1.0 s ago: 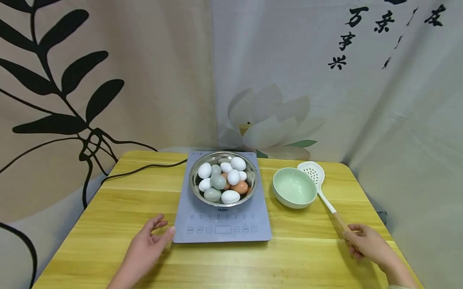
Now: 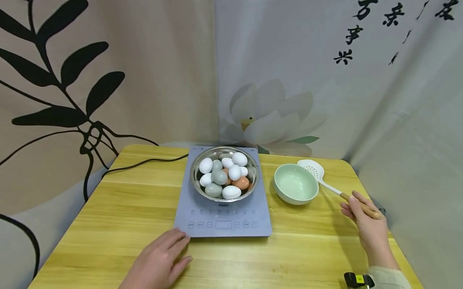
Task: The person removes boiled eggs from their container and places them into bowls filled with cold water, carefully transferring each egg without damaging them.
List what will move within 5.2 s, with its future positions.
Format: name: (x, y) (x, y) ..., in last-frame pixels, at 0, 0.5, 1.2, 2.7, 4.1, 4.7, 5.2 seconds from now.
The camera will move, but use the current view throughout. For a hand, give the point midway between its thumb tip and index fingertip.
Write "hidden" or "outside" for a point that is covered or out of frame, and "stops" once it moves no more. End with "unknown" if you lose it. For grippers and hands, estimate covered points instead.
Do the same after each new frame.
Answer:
white slotted spoon with wooden handle: (332, 189) (335, 188) (334, 167) (276, 180) (269, 193) (262, 189) (261, 185)
white egg: (235, 173) (235, 173) (235, 173) (231, 179) (217, 189) (211, 188) (210, 189)
right hand: (346, 194) (348, 191) (354, 174) (287, 189) (283, 211) (275, 205) (278, 189)

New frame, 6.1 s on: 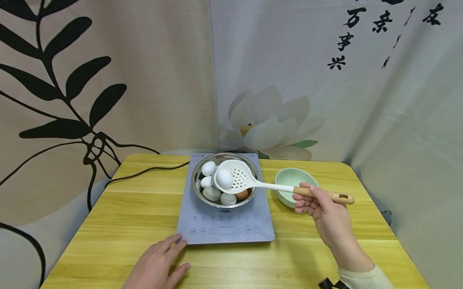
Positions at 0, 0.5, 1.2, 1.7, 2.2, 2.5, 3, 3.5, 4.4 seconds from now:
white slotted spoon with wooden handle: (277, 187) (326, 189) (343, 201) (342, 200) (336, 200) (334, 199) (334, 197) (327, 193) (304, 185)
white egg: (225, 179) (271, 170) (291, 180) (290, 182) (288, 185) (285, 187) (282, 190) (291, 191) (291, 191)
right hand: (300, 186) (350, 191) (364, 201) (360, 201) (351, 199) (349, 198) (346, 200) (335, 206) (315, 211)

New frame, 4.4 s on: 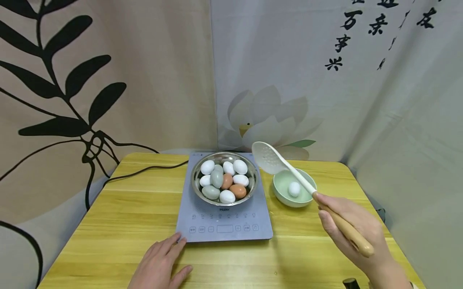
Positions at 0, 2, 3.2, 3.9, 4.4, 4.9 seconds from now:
white slotted spoon with wooden handle: (302, 181) (252, 195) (262, 193) (262, 196) (273, 189) (319, 185)
grey-green egg: (216, 179) (215, 193) (218, 185) (220, 184) (229, 173) (275, 160)
right hand: (313, 206) (261, 214) (282, 187) (283, 192) (298, 188) (340, 187)

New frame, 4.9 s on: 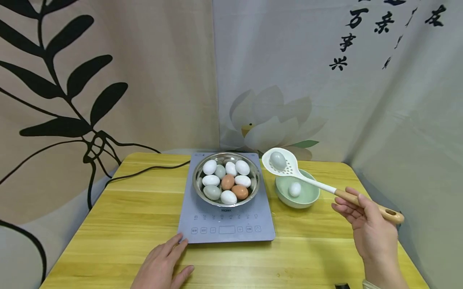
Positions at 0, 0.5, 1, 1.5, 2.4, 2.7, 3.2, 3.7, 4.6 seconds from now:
white slotted spoon with wooden handle: (323, 186) (333, 197) (327, 205) (319, 204) (329, 197) (331, 199) (322, 196) (280, 192) (262, 197)
grey-green egg: (278, 161) (292, 174) (287, 188) (286, 193) (291, 193) stops
right hand: (345, 189) (353, 199) (344, 207) (327, 221) (342, 222) (350, 223) (348, 217) (304, 212) (275, 222)

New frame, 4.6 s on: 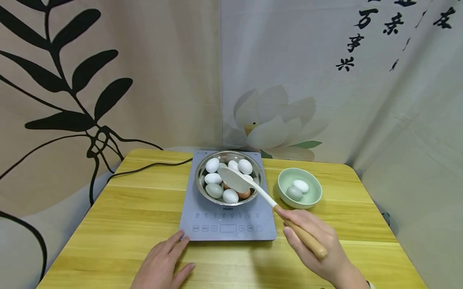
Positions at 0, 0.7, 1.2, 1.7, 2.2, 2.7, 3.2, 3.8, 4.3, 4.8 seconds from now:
white slotted spoon with wooden handle: (265, 196) (264, 198) (262, 199) (272, 197) (272, 190) (268, 193) (267, 195) (275, 192) (328, 191) (337, 200)
white egg: (230, 197) (230, 197) (230, 197) (229, 196) (223, 194) (221, 194) (220, 189) (225, 184) (273, 172) (291, 182)
right hand: (279, 221) (277, 222) (275, 224) (291, 215) (297, 199) (290, 197) (287, 194) (297, 190) (350, 193) (355, 202)

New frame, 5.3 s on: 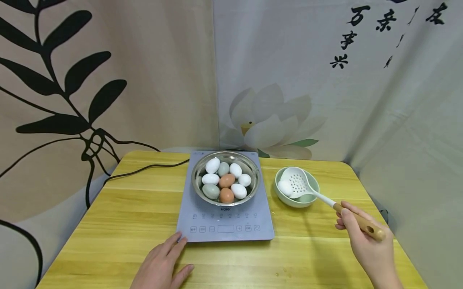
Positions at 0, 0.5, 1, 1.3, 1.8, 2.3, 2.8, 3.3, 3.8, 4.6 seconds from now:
white slotted spoon with wooden handle: (325, 199) (316, 201) (322, 190) (311, 187) (274, 184) (263, 189) (254, 191) (245, 194) (238, 196) (238, 197)
right hand: (337, 207) (320, 221) (326, 219) (323, 216) (290, 210) (277, 211) (267, 215) (253, 215) (243, 216) (242, 217)

